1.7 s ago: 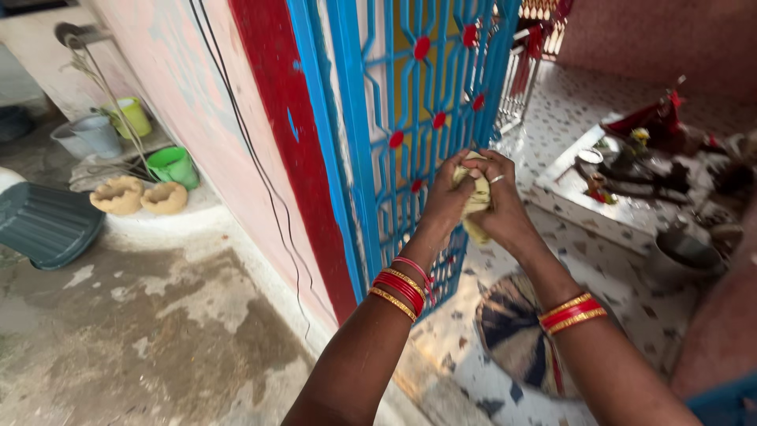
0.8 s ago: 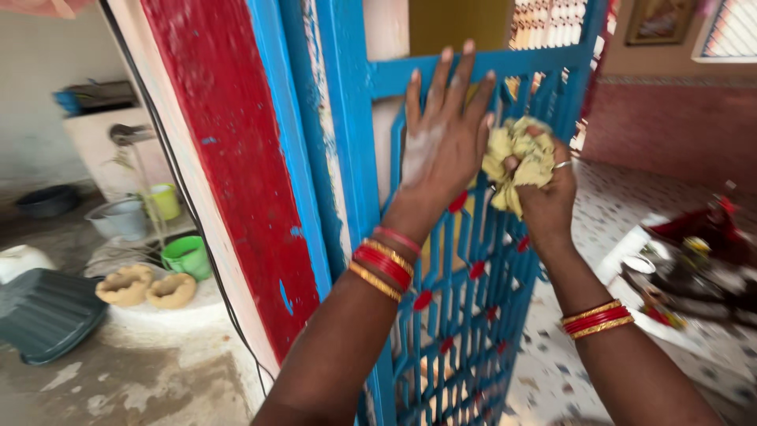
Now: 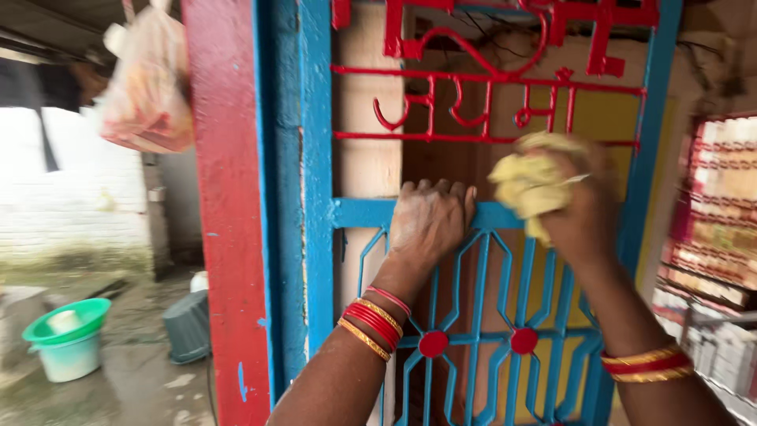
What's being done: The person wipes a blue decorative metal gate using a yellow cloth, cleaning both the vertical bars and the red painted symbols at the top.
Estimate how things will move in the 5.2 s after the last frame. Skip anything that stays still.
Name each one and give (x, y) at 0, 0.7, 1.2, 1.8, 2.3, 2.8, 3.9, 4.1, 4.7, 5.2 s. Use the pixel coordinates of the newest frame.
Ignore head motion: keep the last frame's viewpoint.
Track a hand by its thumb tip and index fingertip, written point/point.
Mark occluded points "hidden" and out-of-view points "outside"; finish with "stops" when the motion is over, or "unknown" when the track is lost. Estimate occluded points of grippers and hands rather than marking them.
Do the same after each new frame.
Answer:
yellow cloth: (535, 183) (441, 190) (579, 197) (604, 201) (607, 197) (593, 262) (570, 249) (565, 249) (563, 289) (555, 259)
left hand: (472, 191)/(454, 199) (418, 189)/(406, 187) (427, 183)/(418, 185) (535, 176)/(509, 187) (556, 194)/(535, 191) (550, 193)/(537, 186) (517, 239)/(540, 208) (511, 238)/(538, 208) (516, 316)/(523, 278) (468, 296)/(498, 260)
right hand: (525, 199)/(533, 157) (439, 214)/(440, 175) (575, 219)/(582, 179) (585, 239)/(601, 214) (587, 201)/(614, 174) (560, 279)/(591, 256) (561, 267)/(572, 250) (540, 281)/(566, 257) (556, 294)/(562, 279) (542, 274)/(552, 251)

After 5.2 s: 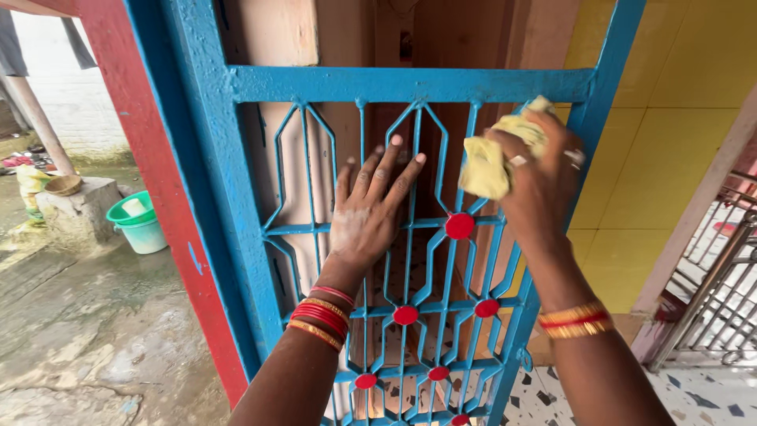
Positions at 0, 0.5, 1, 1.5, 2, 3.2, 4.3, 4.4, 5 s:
yellow cloth: (502, 151) (501, 141) (469, 125) (455, 145) (414, 144) (367, 186) (327, 145) (313, 179) (322, 211)
left hand: (392, 192)/(420, 150) (387, 198)/(417, 154) (386, 200)/(408, 158) (388, 203)/(407, 161) (356, 199)/(355, 153) (335, 204)/(333, 169) (311, 269)/(320, 223) (310, 267)/(319, 224) (296, 248)/(299, 219)
right hand: (488, 169)/(496, 140) (488, 176)/(484, 144) (464, 154)/(464, 128) (455, 169)/(456, 144) (426, 178)/(415, 144) (380, 205)/(353, 179) (340, 172)/(320, 133) (333, 200)/(307, 170) (332, 217)/(305, 181)

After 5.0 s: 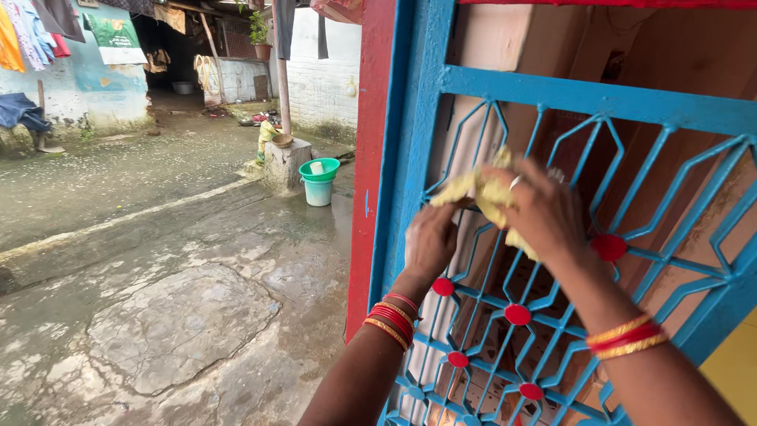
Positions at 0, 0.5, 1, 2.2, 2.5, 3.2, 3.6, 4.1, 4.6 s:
yellow cloth: (487, 194) (437, 183) (446, 134) (412, 104) (423, 153) (428, 21) outside outside outside
left hand: (449, 224)/(460, 201) (423, 208)/(403, 179) (405, 172)/(398, 141) (428, 118)/(413, 73) (440, 170)/(434, 135) (435, 40)/outside outside outside outside
right hand: (493, 203)/(484, 166) (454, 195)/(449, 168) (460, 153)/(439, 131) (463, 118)/(470, 74) (471, 96)/(481, 54) (487, 37)/outside (488, 29)/outside outside outside

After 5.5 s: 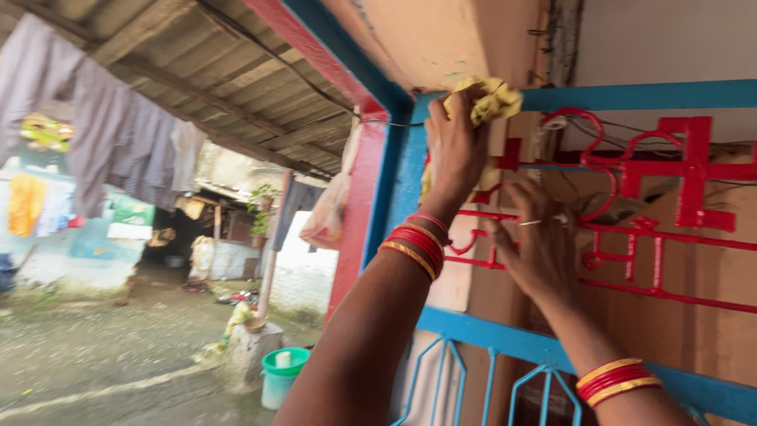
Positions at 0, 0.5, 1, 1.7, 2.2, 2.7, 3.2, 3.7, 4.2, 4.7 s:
yellow cloth: (480, 112) (531, 150) (541, 168) (483, 168) (489, 173) (517, 200) (547, 145) (575, 118) (514, 175) (523, 189)
left hand: (486, 124)/(481, 91) (489, 157)/(487, 164) (463, 195)/(452, 164) (427, 196)/(431, 161) (455, 196)/(454, 167) (481, 218)/(480, 187) (506, 181)/(505, 154) (521, 140)/(517, 113) (489, 153)/(476, 130) (511, 198)/(498, 152)
right hand: (486, 224)/(513, 181) (532, 188)/(546, 132) (529, 204)/(526, 174) (476, 161)/(474, 155) (495, 175)/(486, 145) (528, 219)/(523, 187) (559, 143)/(566, 109) (590, 110)/(600, 89) (535, 181)/(557, 132) (531, 167)/(515, 143)

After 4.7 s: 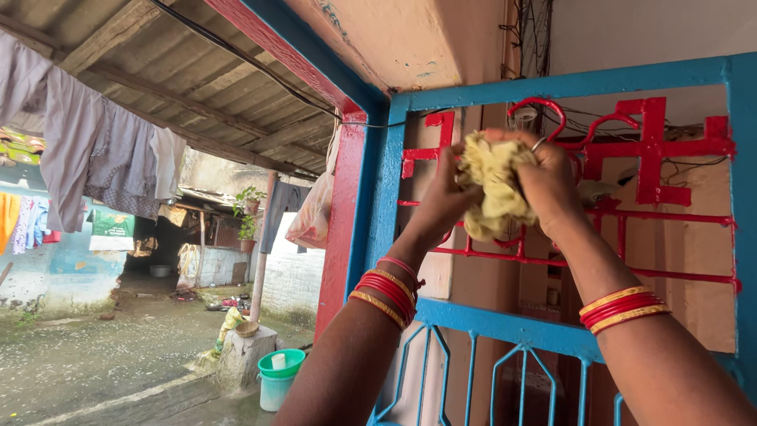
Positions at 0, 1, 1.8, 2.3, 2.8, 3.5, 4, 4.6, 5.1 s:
yellow cloth: (497, 180) (441, 98) (483, 104) (540, 96) (615, 83) (586, 89) (665, 76) (619, 84) (722, 94)
left hand: (486, 188)/(472, 145) (396, 183)/(394, 141) (398, 180)/(392, 144) (504, 128)/(486, 89) (489, 137)/(488, 87) (488, 131)/(500, 90) (580, 139)/(565, 114) (586, 137)/(566, 137) (581, 141)/(568, 140)
right hand: (503, 158)/(487, 136) (451, 101)/(433, 88) (488, 111)/(486, 88) (539, 105)/(549, 79) (610, 90)/(627, 62) (599, 102)/(607, 80) (670, 89)/(679, 63) (645, 98)/(637, 75) (733, 109)/(731, 75)

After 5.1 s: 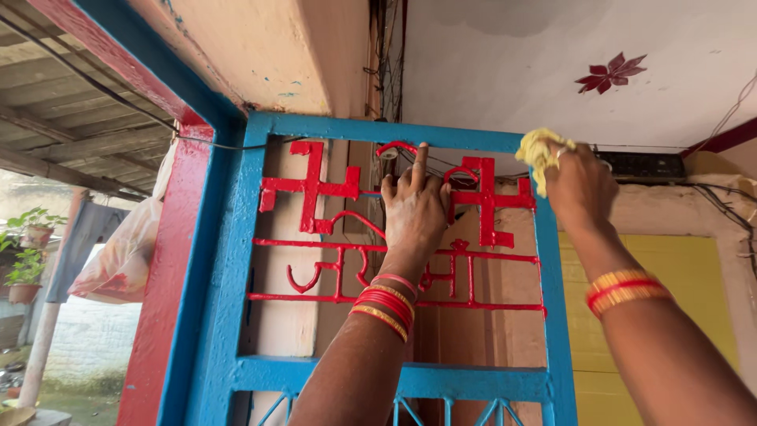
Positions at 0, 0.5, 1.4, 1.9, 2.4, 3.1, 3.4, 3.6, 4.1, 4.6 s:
yellow cloth: (542, 154) (535, 195) (532, 191) (506, 162) (484, 171) (449, 199) (444, 237) (442, 172) (435, 226) (428, 256)
left hand: (447, 186)/(435, 184) (452, 223)/(443, 178) (453, 237)/(429, 197) (454, 244)/(432, 215) (453, 244)/(428, 204) (423, 260)/(402, 215) (383, 241)/(358, 195) (384, 240)/(360, 195) (380, 241)/(358, 201) (377, 267)/(357, 236)
right hand: (549, 166)/(546, 139) (551, 220)/(536, 185) (541, 209)/(530, 174) (512, 184)/(498, 160) (497, 202)/(477, 178) (454, 222)/(444, 177) (456, 251)/(440, 219) (456, 186)/(443, 155) (460, 239)/(432, 214) (462, 271)/(429, 246)

